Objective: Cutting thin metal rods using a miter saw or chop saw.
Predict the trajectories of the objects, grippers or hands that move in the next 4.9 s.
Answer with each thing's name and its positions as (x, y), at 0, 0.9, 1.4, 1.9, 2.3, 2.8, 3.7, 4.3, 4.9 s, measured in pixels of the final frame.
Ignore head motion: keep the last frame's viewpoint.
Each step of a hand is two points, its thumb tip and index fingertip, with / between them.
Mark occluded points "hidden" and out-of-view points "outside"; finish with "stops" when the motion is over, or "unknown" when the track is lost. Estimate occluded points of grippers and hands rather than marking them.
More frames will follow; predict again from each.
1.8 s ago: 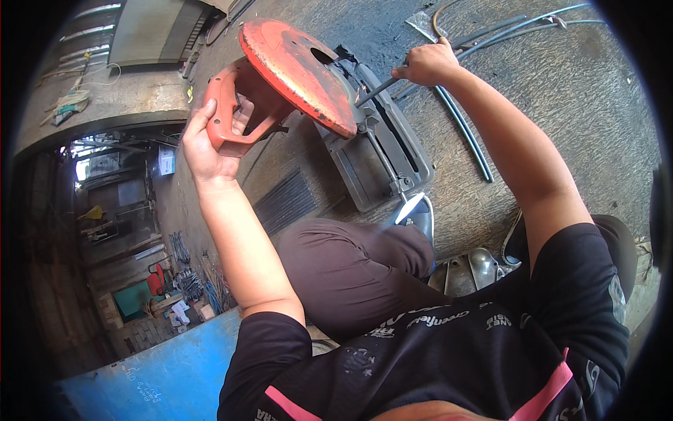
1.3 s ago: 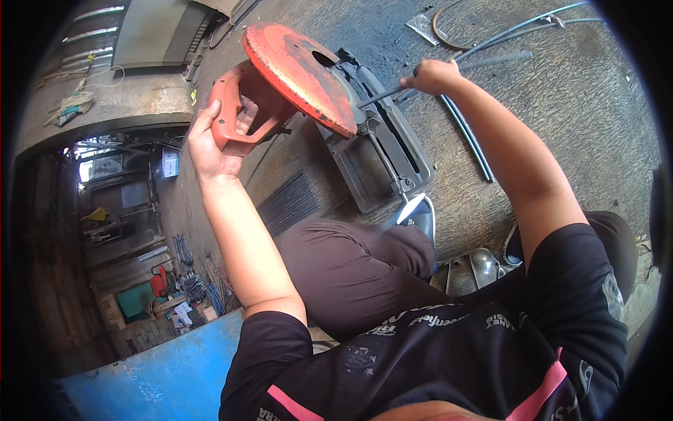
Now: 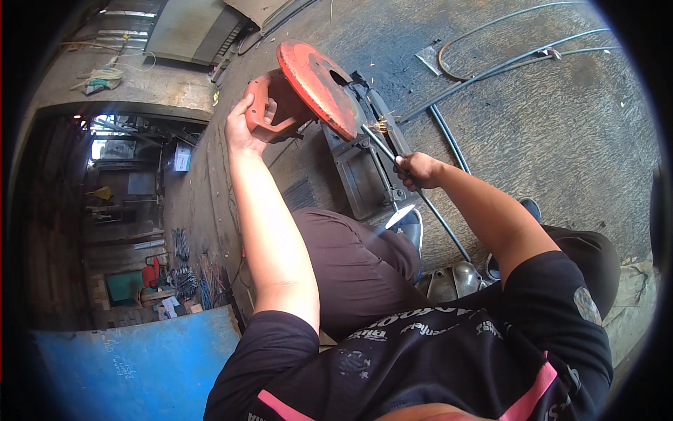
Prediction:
short steel rod: (419, 191) (418, 185) (421, 182) (425, 178) (426, 174) (425, 174) stops
right hand: (394, 159)/(397, 170) (397, 158)/(398, 166) (397, 157)/(399, 164) (398, 157)/(404, 163) (398, 146)/(399, 157) (395, 152)/(398, 157) (395, 145)/(398, 155) stops

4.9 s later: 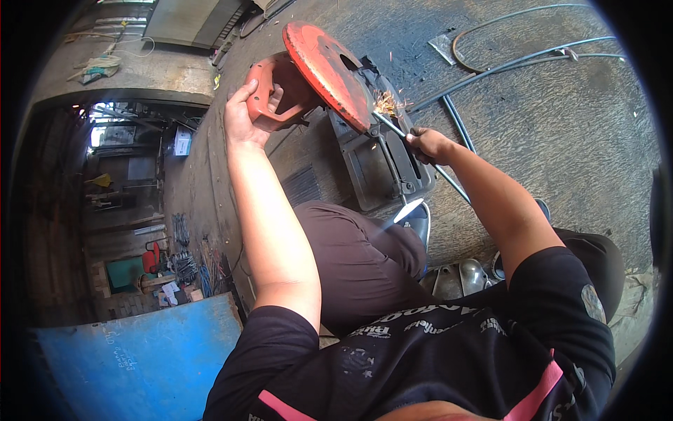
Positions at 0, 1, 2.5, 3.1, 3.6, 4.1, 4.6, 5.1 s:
short steel rod: (434, 163) (427, 175) (431, 168) (459, 81) (450, 72) stops
right hand: (405, 137)/(408, 145) (402, 139)/(403, 157) (399, 143)/(405, 147) (416, 94)/(419, 91) (408, 92)/(409, 89) stops

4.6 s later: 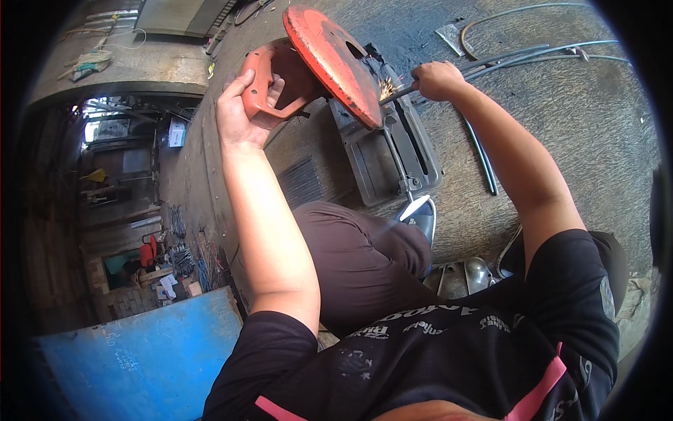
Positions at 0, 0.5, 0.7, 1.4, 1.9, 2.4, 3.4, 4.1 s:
short steel rod: (463, 68) (462, 68) (462, 69) (463, 70) (463, 69) (465, 69) (389, 163) (198, 219)
left hand: (250, 71)/(256, 63) (249, 72)/(260, 63) (249, 71)/(261, 63) (250, 72)/(262, 64) (248, 72)/(260, 63) (249, 72)/(262, 63) (302, 76)/(340, 83) (91, 248)/(106, 229)
right hand: (417, 87)/(420, 83) (416, 85)/(420, 83) (416, 86)/(420, 83) (417, 87)/(420, 83) (417, 86)/(420, 82) (418, 86)/(422, 82) (394, 77)/(363, 118) (284, 223)/(278, 185)

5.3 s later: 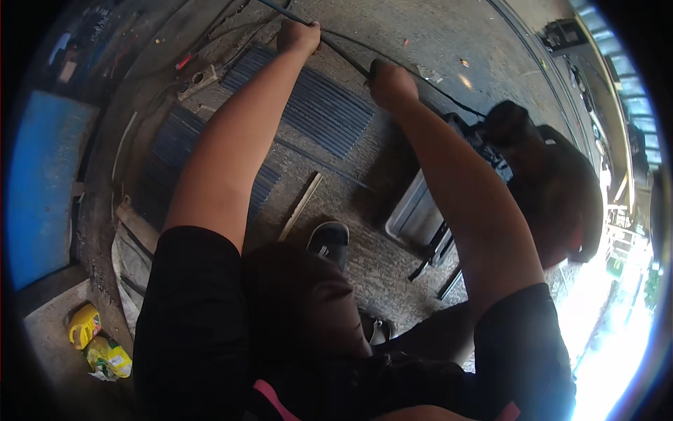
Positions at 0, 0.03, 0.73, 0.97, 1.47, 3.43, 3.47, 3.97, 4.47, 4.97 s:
short steel rod: (328, 42) (327, 45) (317, 73) (318, 77) (317, 78) hidden hidden hidden hidden hidden
short steel rod: (321, 163) (321, 163) (321, 163) (321, 163) (321, 163) (445, 146) (447, 144) (432, 144) (398, 146) (419, 155)
left hand: (319, 25)/(311, 35) (316, 27)/(306, 36) (306, 60)/(288, 64) (305, 62)/(285, 59) (303, 62)/(284, 55) (418, 73)/(412, 80) (426, 74)/(420, 79) (405, 97)/(400, 100) (358, 109)/(361, 115) (383, 113)/(375, 109)
right hand: (376, 84)/(377, 77) (372, 83)/(372, 76) (353, 86)/(349, 86) (356, 91)/(350, 91) (354, 90)/(350, 89) (420, 176)/(424, 162) (421, 176)/(425, 163) (412, 160)/(418, 155) (429, 196)/(421, 198) (439, 203)/(432, 203)

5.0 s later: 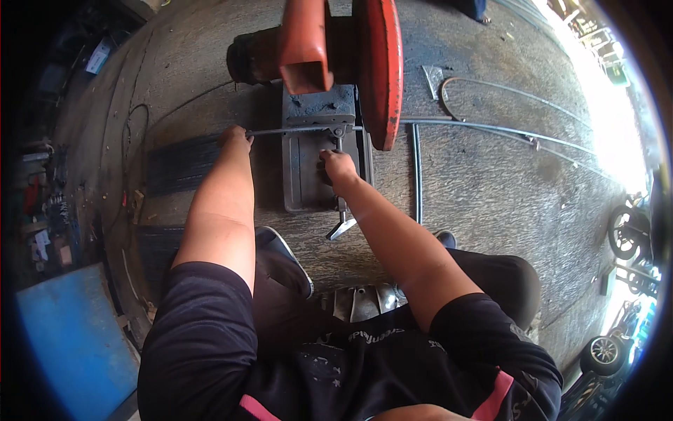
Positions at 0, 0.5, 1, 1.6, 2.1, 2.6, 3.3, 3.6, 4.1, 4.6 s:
long steel rod: (494, 127) (494, 127) (494, 127) (494, 127) (494, 127) (481, 128) (493, 137) (487, 157) (448, 190) (433, 162)
left hand: (239, 127)/(236, 129) (238, 138)/(241, 137) (261, 131)/(262, 130) (356, 166)/(353, 168) (403, 160)/(404, 162) (400, 171)/(401, 173) (416, 175)/(416, 180) (411, 178)/(412, 183) (322, 157)/(320, 167) (277, 147)/(284, 149)
right hand: (323, 152)/(320, 156) (348, 144)/(348, 147) (345, 149)/(350, 139) (375, 150)/(374, 157) (427, 123)/(427, 131) (425, 127)/(430, 131) (453, 128)/(449, 129) (428, 144)/(424, 147) (345, 163)/(353, 161) (401, 139)/(391, 144)

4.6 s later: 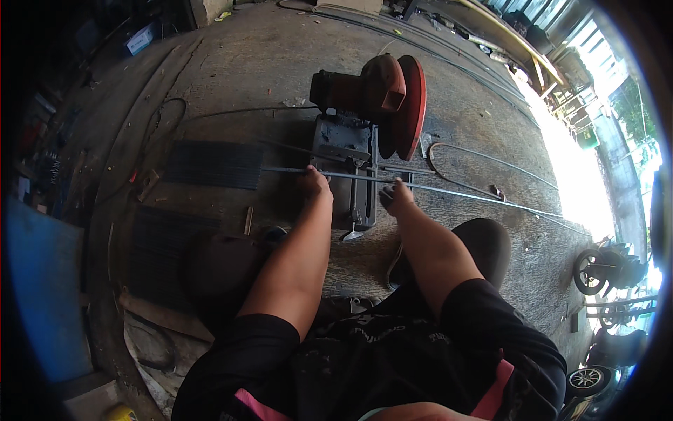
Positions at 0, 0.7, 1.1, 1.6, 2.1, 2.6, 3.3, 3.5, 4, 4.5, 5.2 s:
short steel rod: (313, 153) (313, 153) (313, 153) (313, 153) (328, 154) (329, 153) (327, 153) (328, 153) stops
long steel rod: (426, 187) (421, 170) (424, 172) (424, 181) (420, 174) (426, 174) (427, 174) (429, 175) (429, 173) (425, 173) (424, 174)
left hand: (309, 164)/(311, 169) (288, 143)/(290, 152) (279, 153)/(281, 161) (280, 158)/(276, 164) (282, 159)/(288, 161) (282, 155)/(288, 159) (284, 157)/(288, 159) (282, 157)/(284, 158) (279, 157)/(280, 157) (269, 156)/(270, 156) (266, 156)/(267, 155)
right hand: (398, 179)/(390, 184) (394, 170)/(392, 173) (401, 154)/(398, 158) (402, 158)/(398, 162) (402, 159)/(398, 162) (404, 160)/(400, 163) (407, 162)/(403, 166) (408, 162)/(404, 166) (402, 159)/(399, 163) (397, 157)/(393, 161) (393, 153)/(389, 157)

